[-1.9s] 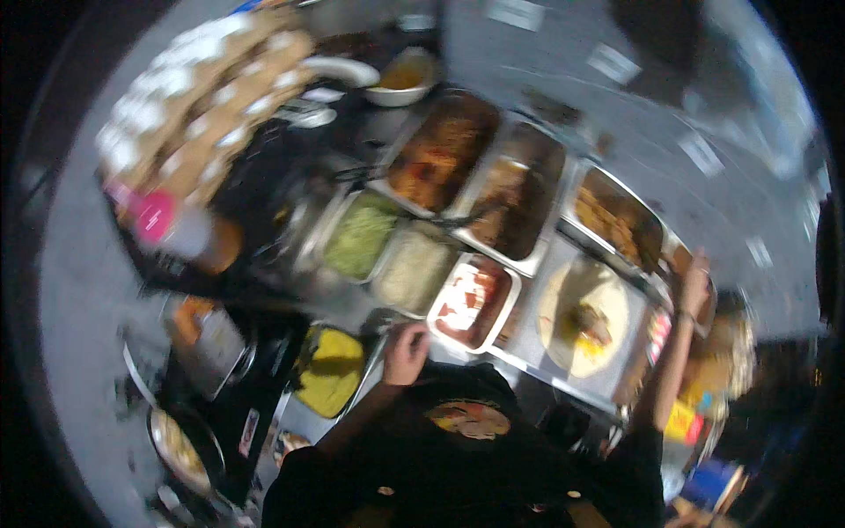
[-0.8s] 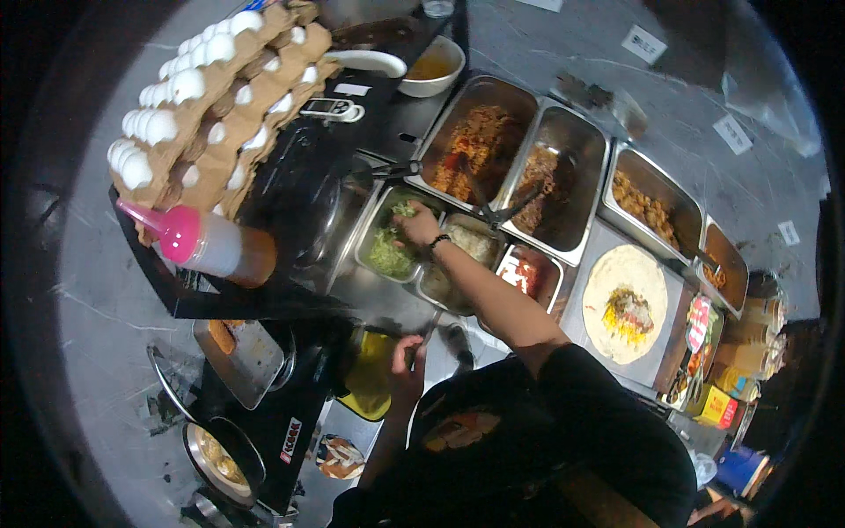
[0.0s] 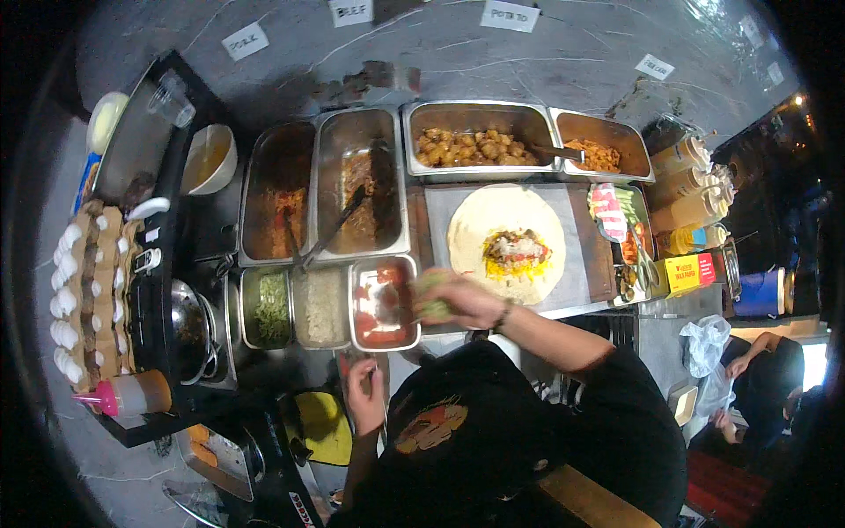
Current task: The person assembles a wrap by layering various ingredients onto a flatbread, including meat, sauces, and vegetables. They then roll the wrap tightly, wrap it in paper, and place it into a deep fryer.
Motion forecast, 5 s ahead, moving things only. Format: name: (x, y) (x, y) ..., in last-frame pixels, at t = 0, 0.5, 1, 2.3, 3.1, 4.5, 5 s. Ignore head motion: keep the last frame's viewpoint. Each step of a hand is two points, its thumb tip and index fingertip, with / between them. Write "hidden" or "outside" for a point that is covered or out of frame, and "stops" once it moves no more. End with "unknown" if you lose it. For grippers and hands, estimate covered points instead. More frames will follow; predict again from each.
handful of shredded lettuce: (432, 296) (498, 246) (506, 241) (515, 258) (504, 253) stops
left hand: (378, 373)/(367, 363) (501, 268)/(490, 233) (504, 262)/(505, 245) (503, 251)/(508, 235) (478, 288)/(479, 277) (428, 265)/(424, 252) (476, 269)/(471, 247)
right hand: (422, 297)/(416, 284) (498, 257)/(497, 234) (533, 253)/(524, 243) (529, 249)/(514, 237) (540, 296)/(538, 277) (549, 259)/(552, 254) (546, 258)/(549, 254)

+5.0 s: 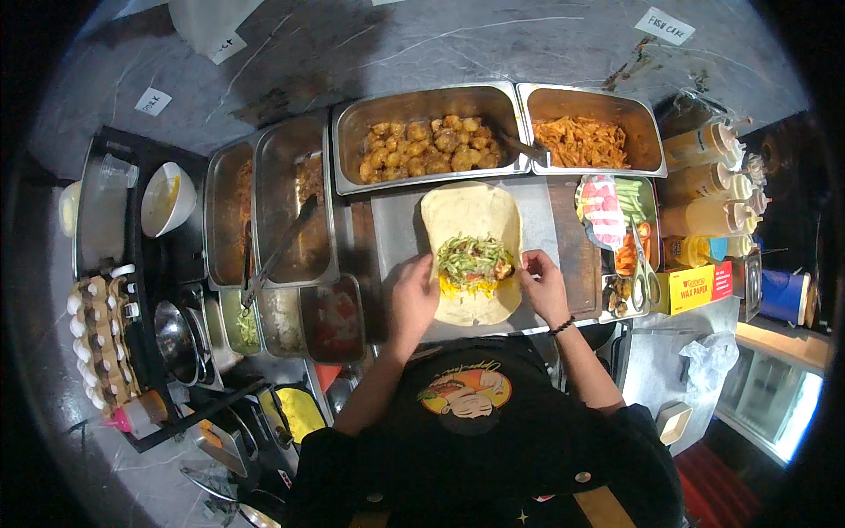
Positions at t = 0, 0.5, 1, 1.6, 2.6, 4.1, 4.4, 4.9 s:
flour tortilla wrap with fillings: (473, 255) (472, 254) (471, 255) (469, 244) (469, 233) (472, 229) (472, 226) (473, 256)
handful of shredded lettuce: (473, 256) (479, 255) (477, 255) (472, 256) (476, 238) hidden hidden hidden
left hand: (433, 281)/(428, 257) (455, 280)/(453, 254) (433, 311)/(453, 303) (450, 289)/(449, 279) (456, 255)/(452, 248) (470, 272)/(470, 227) (467, 267)/(468, 229) (472, 299)/(472, 263)
right hand: (519, 269)/(524, 264) (500, 269)/(503, 259) (516, 307)/(499, 299) (494, 303)/(499, 291) (484, 254)/(493, 248) (479, 269)/(475, 220) (482, 266)/(477, 226) (486, 297)/(481, 260)

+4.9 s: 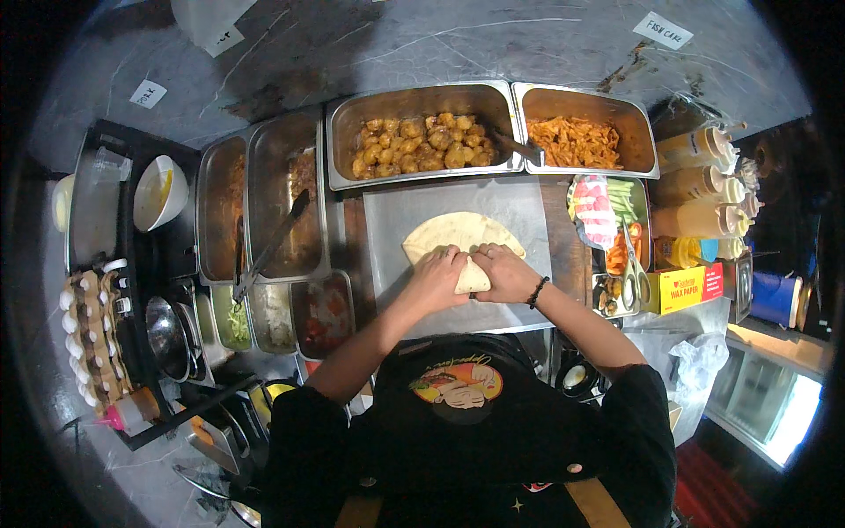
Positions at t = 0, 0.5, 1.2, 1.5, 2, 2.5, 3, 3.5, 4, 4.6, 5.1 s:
left hand: (463, 296)/(463, 260) (463, 294)/(462, 252) (466, 287)/(461, 248) (465, 293)/(458, 246) (458, 285)/(471, 233) (468, 297)/(461, 235) (456, 290)/(456, 250) (456, 279)/(456, 249) (453, 276)/(454, 247) (451, 279)/(449, 237) (424, 277)/(420, 261)
right hand: (477, 295)/(472, 258) (477, 294)/(471, 258) (469, 292)/(467, 248) (467, 284)/(467, 247) (463, 287)/(471, 248) (464, 281)/(471, 250) (465, 287)/(472, 252) (467, 281)/(470, 246) (471, 278)/(474, 243) (461, 280)/(458, 241) (450, 283)/(434, 248)

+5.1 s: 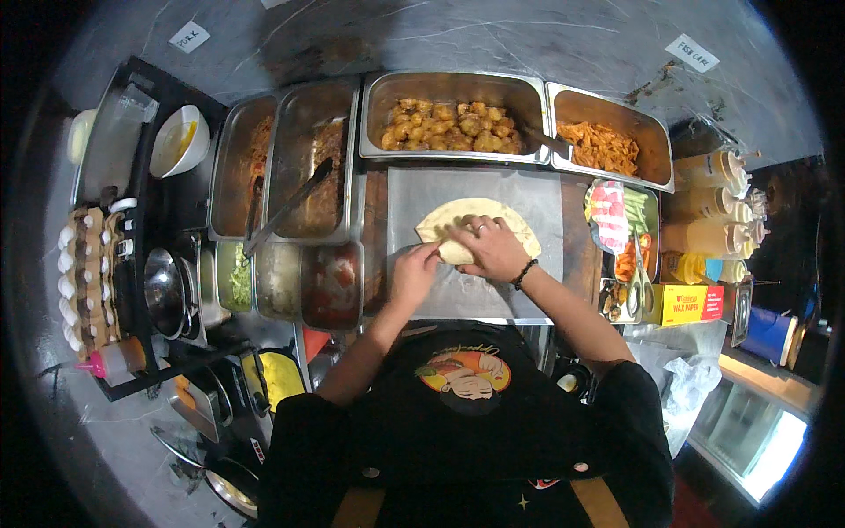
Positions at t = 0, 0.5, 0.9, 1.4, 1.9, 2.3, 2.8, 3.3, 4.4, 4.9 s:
left hand: (437, 258)/(435, 242) (434, 249)/(431, 241) (454, 265)/(440, 237) (454, 256)/(454, 237) (471, 277)/(461, 225) (472, 272)/(473, 225) (485, 278)/(506, 231) (494, 273)/(523, 251) (490, 275)/(520, 252) (493, 279)/(517, 256)
right hand: (463, 267)/(452, 230) (450, 268)/(441, 243) (453, 266)/(443, 239) (452, 263)/(453, 230) (468, 262)/(466, 222) (500, 261)/(525, 234) (498, 261)/(525, 245) (497, 274)/(527, 262) (500, 264)/(511, 265) (522, 251)/(523, 253)

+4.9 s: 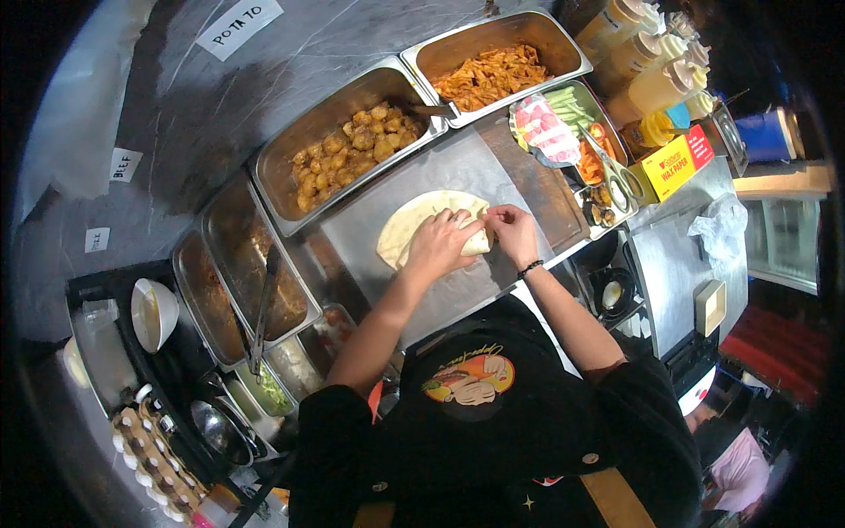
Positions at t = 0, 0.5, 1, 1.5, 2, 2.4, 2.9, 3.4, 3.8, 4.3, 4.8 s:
flour tortilla wrap with fillings: (437, 230) (435, 230) (436, 231) (434, 233) (437, 230) (431, 232) (433, 227) (432, 224) (429, 221) (443, 246) (440, 242)
left hand: (473, 259)/(480, 226) (474, 257)/(476, 213) (441, 260)/(434, 208) (410, 263)/(406, 254) (442, 269)/(421, 231) (439, 263)/(423, 226) (443, 257)/(430, 223) (440, 254)/(423, 215) (433, 242)/(419, 210) (450, 265)/(429, 233) (439, 259)/(425, 228)
right hand: (484, 217)/(488, 216) (489, 228)/(482, 210) (459, 266)/(451, 213) (458, 264)/(444, 221) (457, 261)/(444, 220) (454, 257)/(439, 220) (452, 255)/(440, 214) (451, 246)/(439, 210) (443, 240)/(434, 205) (458, 258)/(440, 229) (456, 257)/(435, 224)

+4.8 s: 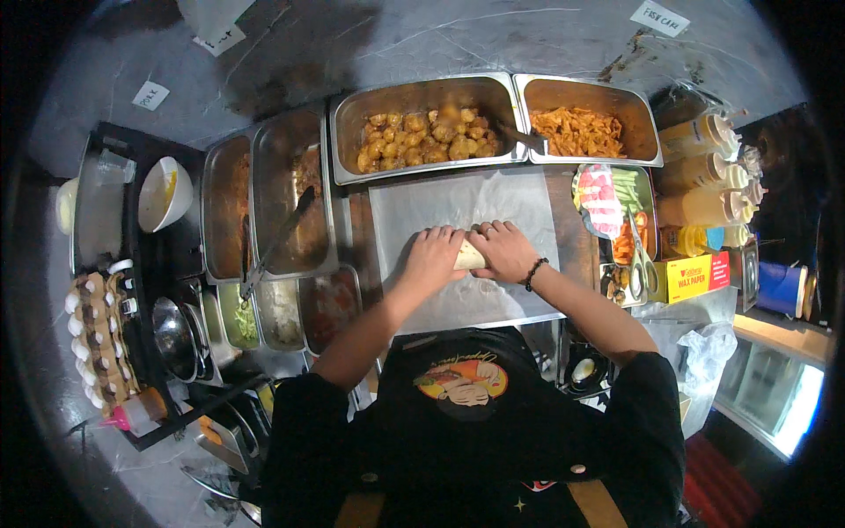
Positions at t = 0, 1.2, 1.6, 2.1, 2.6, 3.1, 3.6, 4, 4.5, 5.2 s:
flour tortilla wrap with fillings: (469, 253) (498, 267) (492, 265) (494, 268) (490, 267) (485, 269) (475, 274) (479, 275) stops
sheet of wax paper: (466, 249) (466, 249) (466, 249) (466, 249) (466, 249) (466, 249) (466, 249) (466, 249) (467, 248) (496, 245)
left hand: (461, 269)/(461, 236) (498, 290)/(511, 244) (504, 287)/(526, 246) (508, 289)/(519, 252) (509, 287)/(517, 253) (507, 287)/(516, 252) (435, 257)/(437, 243) (426, 253)/(431, 242) (394, 274)/(378, 263) (457, 272)/(450, 263)
right hand: (476, 274)/(472, 236) (519, 273)/(522, 269) (519, 259)/(518, 255) (522, 274)/(522, 267) (522, 267)/(521, 261) (529, 257)/(526, 241) (512, 251)/(507, 246) (526, 249)/(533, 238) (545, 254)/(560, 248) (547, 255)/(554, 260)

